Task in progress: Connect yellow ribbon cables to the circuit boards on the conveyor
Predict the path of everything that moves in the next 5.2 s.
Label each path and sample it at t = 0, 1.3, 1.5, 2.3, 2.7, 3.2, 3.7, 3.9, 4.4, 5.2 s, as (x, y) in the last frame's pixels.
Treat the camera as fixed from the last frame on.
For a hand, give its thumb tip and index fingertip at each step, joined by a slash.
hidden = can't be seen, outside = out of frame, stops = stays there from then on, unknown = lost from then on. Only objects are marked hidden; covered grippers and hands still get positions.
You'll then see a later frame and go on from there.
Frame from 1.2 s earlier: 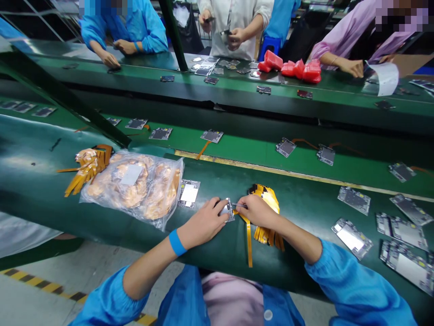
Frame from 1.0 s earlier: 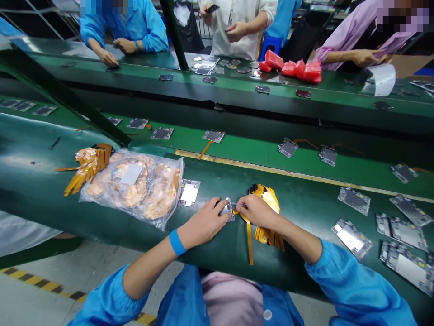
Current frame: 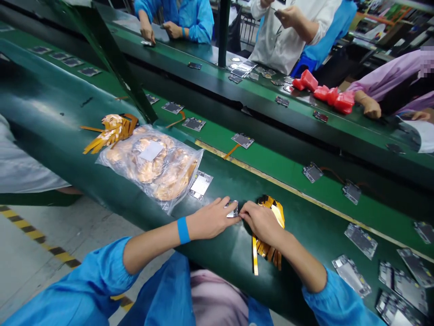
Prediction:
gray circuit board: (233, 209) (327, 170) (332, 173) stops
yellow ribbon cable: (254, 246) (355, 186) (361, 191) stops
gray circuit board: (201, 185) (201, 185) (201, 185) (204, 183) (217, 196) (234, 215) (235, 217) (234, 215) stops
yellow ribbon cable: hidden hidden hidden hidden (276, 234) (275, 239) (260, 243) (255, 244) stops
small black pick tool: hidden (302, 227) (305, 235) (274, 216) (287, 224) (275, 217) (254, 215) (250, 214) stops
left hand: (229, 222)/(239, 218) (277, 165)/(288, 155) (248, 166)/(252, 163) (206, 191)/(197, 178) (211, 204)/(218, 189) (226, 224)/(239, 215) (228, 224)/(237, 220) (228, 222)/(234, 219) stops
right hand: (242, 213)/(241, 216) (306, 226)/(298, 227) (298, 227)/(294, 228) (270, 215)/(269, 218) (280, 219)/(274, 220) (265, 216)/(265, 223) (249, 218)/(247, 221) (245, 216)/(244, 219) stops

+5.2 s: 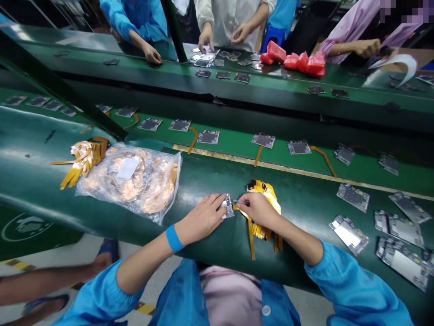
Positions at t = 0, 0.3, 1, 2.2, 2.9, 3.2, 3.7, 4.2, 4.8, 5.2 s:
gray circuit board: (227, 206) (227, 206) (226, 205) (228, 206) (288, 142) (292, 150) stops
yellow ribbon cable: (250, 230) (250, 231) (246, 229) (257, 228) (327, 155) (325, 160) stops
gray circuit board: (208, 137) (208, 137) (208, 137) (208, 137) (236, 140) (242, 140) (247, 142) (229, 201) (230, 204) (231, 205)
small black pick tool: (241, 202) (241, 203) (238, 202) (248, 204) (298, 202) (300, 205) (289, 206) (272, 197) (281, 195) (277, 193)
left hand: (222, 217)/(226, 212) (221, 217)/(225, 213) (221, 216)/(234, 210) (215, 212)/(224, 204) (249, 149)/(257, 130) (231, 148)/(240, 136) (235, 150)/(245, 135) (217, 210)/(231, 194) (224, 215)/(232, 205) (226, 213)/(234, 207)
right hand: (238, 205)/(238, 209) (238, 205)/(237, 210) (236, 205)/(235, 210) (243, 205)/(242, 203) (298, 200)/(291, 201) (293, 202)/(291, 202) (280, 201)/(274, 203) (267, 198)/(267, 201) (271, 196)/(272, 201) (268, 194)/(268, 197)

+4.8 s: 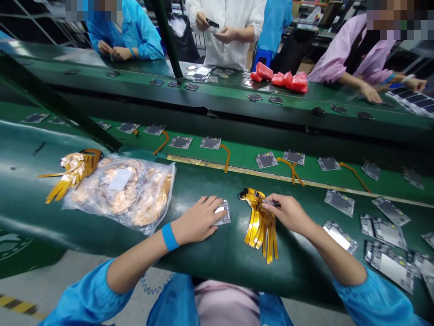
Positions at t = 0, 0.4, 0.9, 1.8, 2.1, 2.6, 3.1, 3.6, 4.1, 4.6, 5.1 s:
gray circuit board: (221, 213) (223, 214) (222, 211) (221, 212) (220, 210) (219, 209) (220, 211) (219, 211) (271, 160) (302, 160) (302, 160)
yellow ribbon cable: (263, 222) (262, 220) (247, 239) (244, 237) (242, 237) (246, 237) (247, 240) (243, 232) (296, 173) (327, 174) (327, 174)
gray circuit board: (180, 142) (180, 142) (180, 142) (180, 142) (180, 142) (180, 142) (180, 142) (180, 142) (180, 142) (222, 150) (225, 150)
small black pick tool: (272, 203) (268, 201) (241, 208) (233, 207) (232, 207) (245, 205) (260, 203) (276, 201) (288, 197) (285, 199) (289, 202)
left hand: (217, 225)/(225, 214) (219, 222)/(227, 216) (218, 221)/(223, 215) (220, 222)/(223, 219) (218, 222)/(227, 217) (219, 223)/(229, 216) (219, 223)/(230, 216) (209, 220)/(216, 213) (258, 166)/(270, 152) (218, 158)/(226, 145) (220, 156)/(226, 141)
right hand: (262, 204)/(264, 209) (259, 202)/(260, 205) (236, 211)/(238, 216) (232, 210)/(231, 214) (231, 210)/(232, 214) (230, 209)/(233, 215) (231, 212)/(232, 214) (270, 199)/(268, 203) (291, 197)/(287, 201) (288, 198)/(284, 202) (283, 199)/(282, 201)

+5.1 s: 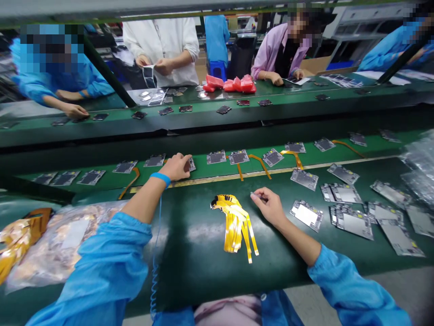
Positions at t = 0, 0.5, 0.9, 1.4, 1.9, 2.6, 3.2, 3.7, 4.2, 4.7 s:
gray circuit board: (189, 165) (165, 188) (164, 206) (162, 216) (190, 235) (195, 235) (197, 234) (193, 230) stops
yellow ribbon cable: hidden hidden hidden hidden hidden (250, 223) (242, 242) (232, 244) stops
small black pick tool: (258, 196) hidden hidden hidden hidden (237, 202) (224, 222) (215, 220) stops
gray circuit board: (304, 179) (301, 177) (301, 192) stops
gray circuit board with silver shield: (346, 194) (346, 194) (331, 193) (354, 196) hidden hidden hidden hidden hidden hidden
left hand: (187, 172)/(191, 156) (167, 191)/(172, 174) (165, 215)/(174, 189) (164, 223)/(172, 200) (186, 244)/(198, 228) (196, 246)/(203, 228) (196, 244)/(204, 236) (194, 240)/(199, 234) stops
right hand: (251, 195)/(253, 197) (292, 180)/(296, 172) (313, 195)/(309, 187) (345, 190)/(348, 185) (280, 199)/(278, 200) (233, 206)/(235, 208) (219, 227)/(221, 231) (213, 223)/(213, 227) stops

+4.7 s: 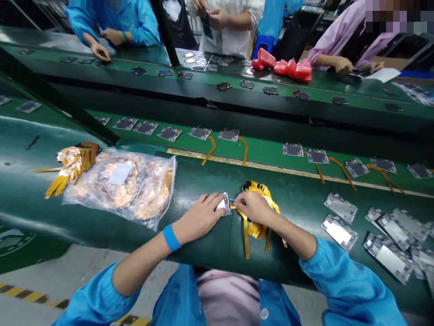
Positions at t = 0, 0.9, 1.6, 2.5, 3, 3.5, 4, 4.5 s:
gray circuit board: (222, 205) (222, 202) (222, 202) (253, 175) (302, 145) stops
yellow ribbon cable: (245, 229) (244, 228) (248, 228) (291, 191) (326, 158) stops
gray circuit board: (170, 133) (170, 133) (170, 133) (170, 133) (170, 133) (170, 133) (210, 134) (209, 131)
yellow ribbon cable: hidden hidden hidden hidden hidden (269, 225) (270, 201) (231, 170)
small black pick tool: (237, 201) (236, 201) hidden (294, 188) (291, 190) (266, 198) (274, 178) hidden
left hand: (221, 215)/(223, 212) (220, 214)/(232, 208) (221, 215)/(232, 209) (233, 184)/(247, 171) (243, 140)/(249, 133) (200, 154)/(205, 148) (204, 145)/(204, 146) (211, 146)/(211, 147)
right hand: (236, 203)/(234, 207) (234, 203)/(235, 208) (230, 203)/(234, 205) (298, 187)/(292, 194) (291, 189)/(286, 192) (263, 203)/(262, 201) (262, 178)/(262, 186) (227, 153)/(227, 158)

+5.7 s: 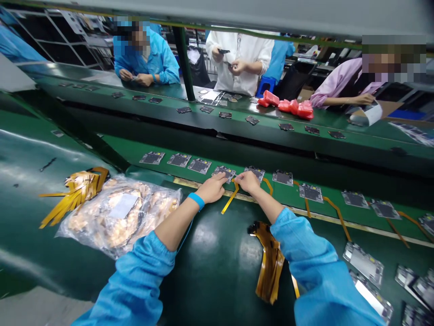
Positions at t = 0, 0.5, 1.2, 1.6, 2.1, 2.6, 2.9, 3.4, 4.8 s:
gray circuit board: (224, 174) (229, 176) (234, 177) (238, 179) (254, 168) stops
yellow ribbon cable: (233, 196) (238, 192) (246, 200) (250, 202) (268, 186) stops
gray circuit board: (199, 166) (199, 166) (199, 166) (199, 166) (199, 166) (199, 166) (199, 166) (233, 171) (245, 177)
yellow ribbon cable: hidden hidden hidden hidden hidden hidden (285, 264) (284, 237) (250, 196)
small black pick tool: hidden hidden hidden hidden (291, 220) (287, 243) (297, 244) (290, 215) hidden
left hand: (221, 188)/(229, 179) (231, 194)/(237, 181) (240, 196)/(243, 182) (243, 197)/(247, 183) (240, 191)/(243, 194) (241, 194)/(247, 190) (234, 184)/(237, 183) (234, 174)/(233, 175) (236, 187)/(243, 181)
right hand: (235, 179)/(235, 182) (239, 180)/(239, 182) (245, 176)/(245, 182) (249, 180)/(249, 183) (282, 220)/(285, 224) (279, 247)/(281, 248) (284, 245)/(282, 248) (277, 215)/(277, 221) (251, 179)/(250, 181)

